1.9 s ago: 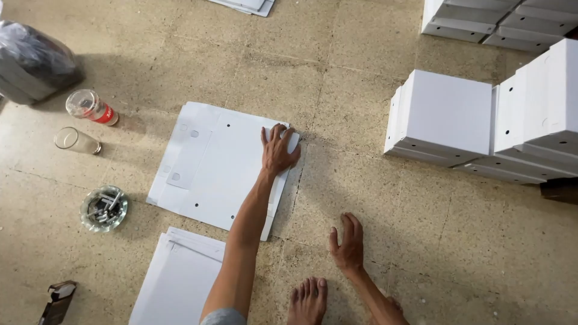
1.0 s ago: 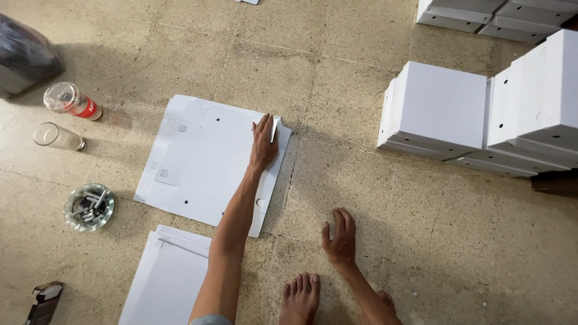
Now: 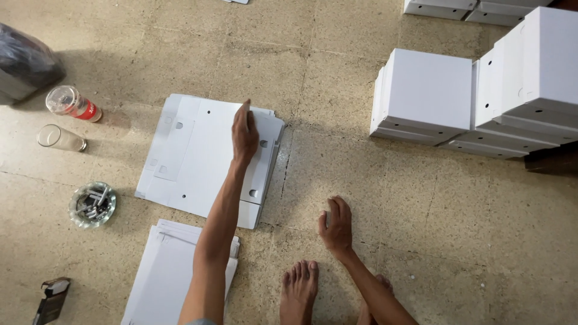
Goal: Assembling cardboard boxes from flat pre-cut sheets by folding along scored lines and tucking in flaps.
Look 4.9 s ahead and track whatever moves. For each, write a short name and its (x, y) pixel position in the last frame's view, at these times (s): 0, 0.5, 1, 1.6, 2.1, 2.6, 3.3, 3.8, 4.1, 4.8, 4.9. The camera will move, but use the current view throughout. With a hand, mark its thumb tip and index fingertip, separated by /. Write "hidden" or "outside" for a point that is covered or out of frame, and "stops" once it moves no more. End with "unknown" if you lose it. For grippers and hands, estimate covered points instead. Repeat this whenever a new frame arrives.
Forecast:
white and grey cardboard box blank: (209, 160) (210, 162) (213, 157) (218, 150) (221, 151) (199, 166) (243, 181) (346, 209) stops
left hand: (251, 114)/(250, 100) (263, 128)/(259, 109) (257, 117)/(256, 104) (264, 113)/(263, 103) (268, 118)/(262, 104) (188, 103)/(194, 113) (167, 129)/(180, 137) (287, 159)/(287, 159) (309, 158)/(299, 143) (388, 147)/(391, 148) (392, 148)/(395, 152)
right hand: (324, 213)/(328, 200) (324, 213)/(328, 201) (311, 176)/(314, 163) (269, 143)/(272, 134) (268, 131)/(270, 128) (261, 186)/(258, 163) (331, 156)/(341, 133) (408, 194)/(408, 190) (402, 195)/(401, 193) stops

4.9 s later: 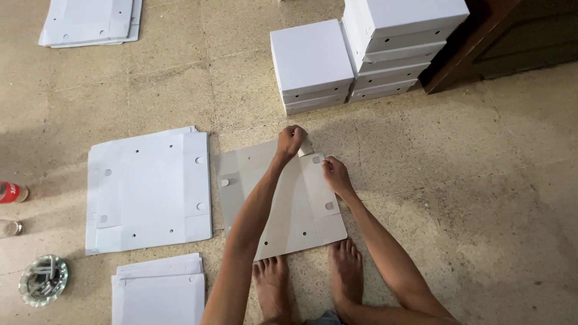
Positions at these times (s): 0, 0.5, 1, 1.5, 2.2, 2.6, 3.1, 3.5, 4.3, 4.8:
white and grey cardboard box blank: (284, 197) (278, 203) (277, 203) (272, 206) stops
left hand: (299, 130)/(306, 133) (295, 159)/(293, 156) (299, 167)/(300, 165) (301, 168)/(302, 166) (299, 166)/(301, 165) (300, 168)/(303, 167) (305, 171)/(304, 163) (308, 180)/(301, 161) (302, 169)/(296, 155) (316, 190)/(299, 178)
right hand: (324, 163)/(322, 167) (317, 160)/(315, 165) (307, 159)/(308, 167) (304, 163)/(307, 170) (300, 165)/(303, 174) (300, 167)/(305, 177) (307, 161)/(308, 176) (300, 159)/(301, 169) (300, 159)/(298, 159) (326, 215)/(333, 208)

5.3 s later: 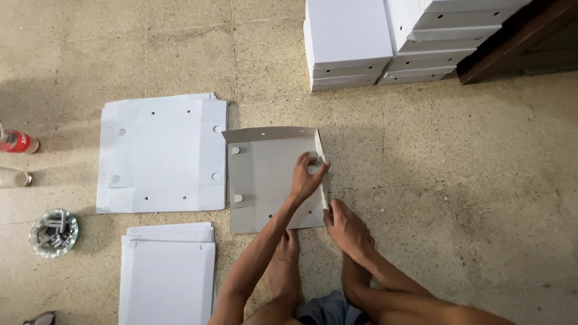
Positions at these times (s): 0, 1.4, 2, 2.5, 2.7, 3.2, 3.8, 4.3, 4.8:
white and grey cardboard box blank: (278, 180) (274, 163) (273, 166) (275, 166) (276, 166) (277, 170) (278, 169) (279, 169) (283, 167)
left hand: (329, 162)/(316, 161) (320, 195)/(317, 191) (315, 191)/(316, 198) (314, 191)/(314, 198) (316, 192)/(316, 199) (323, 199)/(323, 196) (323, 197)/(322, 190) (325, 200)/(324, 192) (328, 203)/(327, 198)
right hand: (327, 212)/(331, 211) (314, 176)/(323, 175) (322, 189)/(324, 194) (321, 191)/(322, 196) (321, 192)/(322, 197) (324, 191)/(328, 198) (322, 196)/(325, 201) (326, 195)/(326, 199) (329, 192)/(330, 207)

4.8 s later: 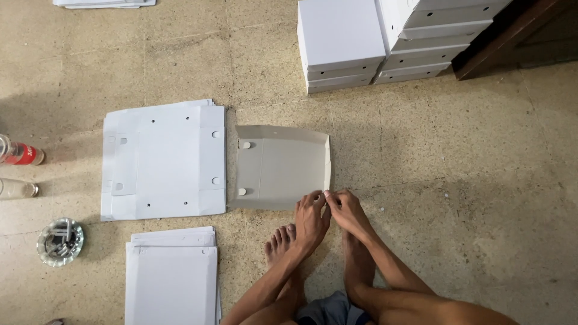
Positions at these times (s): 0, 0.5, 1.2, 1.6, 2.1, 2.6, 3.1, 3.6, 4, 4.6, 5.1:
white and grey cardboard box blank: (283, 169) (300, 174) (321, 174) (319, 176) (318, 179) (319, 176) (309, 173) (278, 164) (278, 167) (274, 171) (274, 171)
left hand: (328, 203)/(328, 198) (326, 229)/(331, 225) (279, 159)/(260, 142) (272, 154)/(276, 148) (275, 148)/(283, 153) (291, 147)/(276, 143) (294, 130)/(297, 126) (312, 147)/(313, 139) (317, 202)/(315, 196) (307, 198)/(307, 199) (309, 200)/(309, 199)
right hand: (329, 192)/(330, 207) (350, 178)/(353, 177) (339, 131)/(349, 120) (334, 135)/(335, 136) (333, 134)/(337, 149) (323, 132)/(342, 120) (332, 136)/(333, 141) (317, 172)/(321, 177) (314, 181)/(316, 189) (316, 198)/(316, 202) (313, 198)/(316, 204)

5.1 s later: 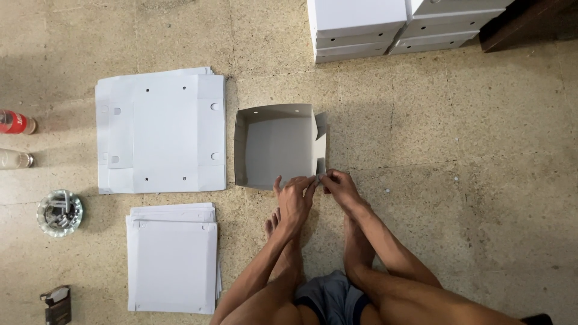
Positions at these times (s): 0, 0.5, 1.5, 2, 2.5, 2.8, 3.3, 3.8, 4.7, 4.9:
white and grey cardboard box blank: (277, 149) (277, 149) (280, 143) (281, 143) (279, 143) (277, 146) (291, 157) (286, 159) (287, 158) (290, 156)
left hand: (314, 181)/(314, 179) (311, 181)/(313, 179) (311, 182)/(310, 177) (310, 186)/(312, 180) (311, 193)/(308, 179) (309, 189)/(310, 180) (339, 140)/(328, 133) (323, 139)/(323, 139) (332, 151)/(332, 142) (339, 152)/(338, 144)
right hand: (318, 177)/(321, 183) (316, 178)/(320, 184) (311, 181)/(314, 187) (313, 181)/(313, 189) (312, 181)/(312, 191) (314, 181)/(313, 188) (341, 140)/(337, 144) (332, 141)/(334, 152) (334, 141)/(334, 156) (343, 143)/(341, 153)

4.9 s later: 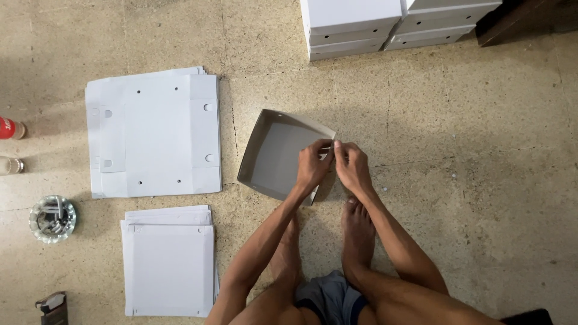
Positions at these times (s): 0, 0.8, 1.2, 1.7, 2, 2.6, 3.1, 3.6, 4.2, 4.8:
white and grey cardboard box blank: (285, 156) (301, 143) (303, 140) (298, 125) (289, 116) (292, 112) (283, 118) (282, 128) (293, 122) (292, 121)
left hand: (334, 151)/(333, 143) (284, 177)/(261, 156) (279, 172)/(268, 151) (249, 150)/(226, 147) (266, 158)/(250, 140) (269, 151)/(258, 137) (258, 155)/(236, 141) (253, 150)/(240, 131) (273, 163)/(262, 143) (267, 163)/(243, 149)
right hand: (338, 142)/(337, 152) (326, 185)/(343, 154) (327, 176)/(336, 151) (313, 189)/(328, 164) (323, 167)/(350, 138) (316, 144)/(329, 121) (298, 167)/(308, 143) (315, 159)/(329, 122) (329, 154)/(333, 135) (325, 163)/(329, 145)

